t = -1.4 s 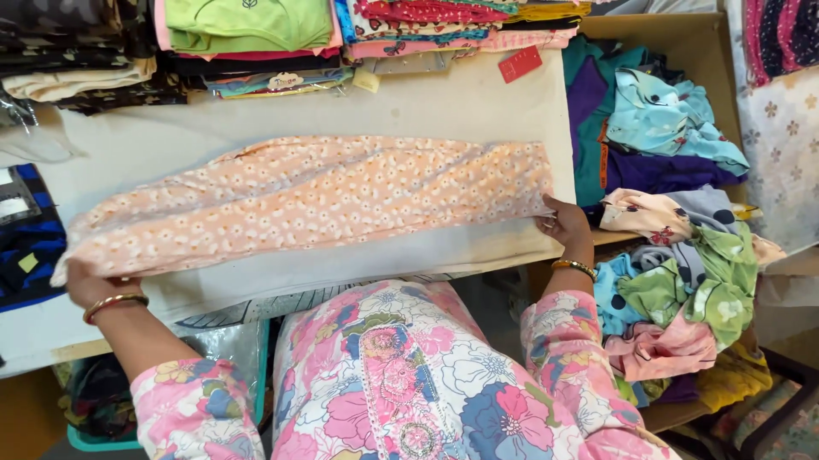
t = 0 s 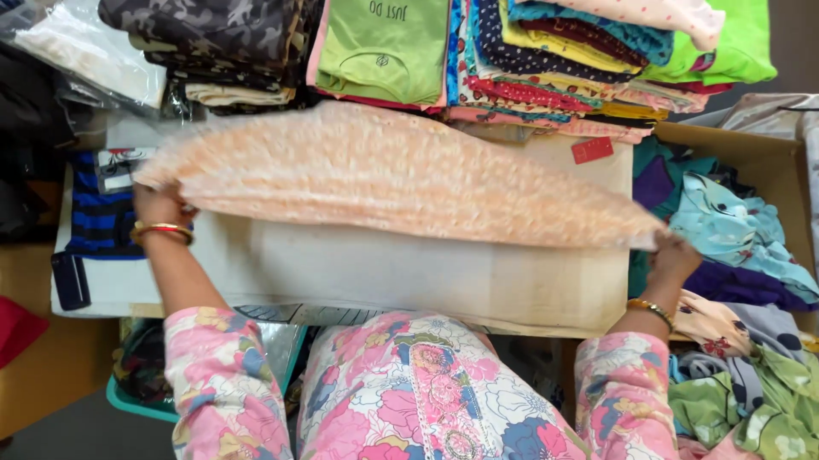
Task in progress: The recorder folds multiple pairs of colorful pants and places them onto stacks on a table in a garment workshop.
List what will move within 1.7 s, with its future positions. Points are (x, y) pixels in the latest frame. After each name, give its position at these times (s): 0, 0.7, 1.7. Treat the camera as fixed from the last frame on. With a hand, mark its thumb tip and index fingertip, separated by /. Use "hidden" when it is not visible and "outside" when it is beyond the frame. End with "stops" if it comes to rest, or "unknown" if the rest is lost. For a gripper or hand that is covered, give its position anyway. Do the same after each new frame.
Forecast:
peach floral pants: (397, 176) (406, 224) (412, 226)
left hand: (181, 181)/(159, 165) (209, 247)/(169, 230) (362, 264)/(368, 257)
right hand: (657, 229)/(660, 236) (631, 261)/(646, 254) (457, 270)/(454, 264)

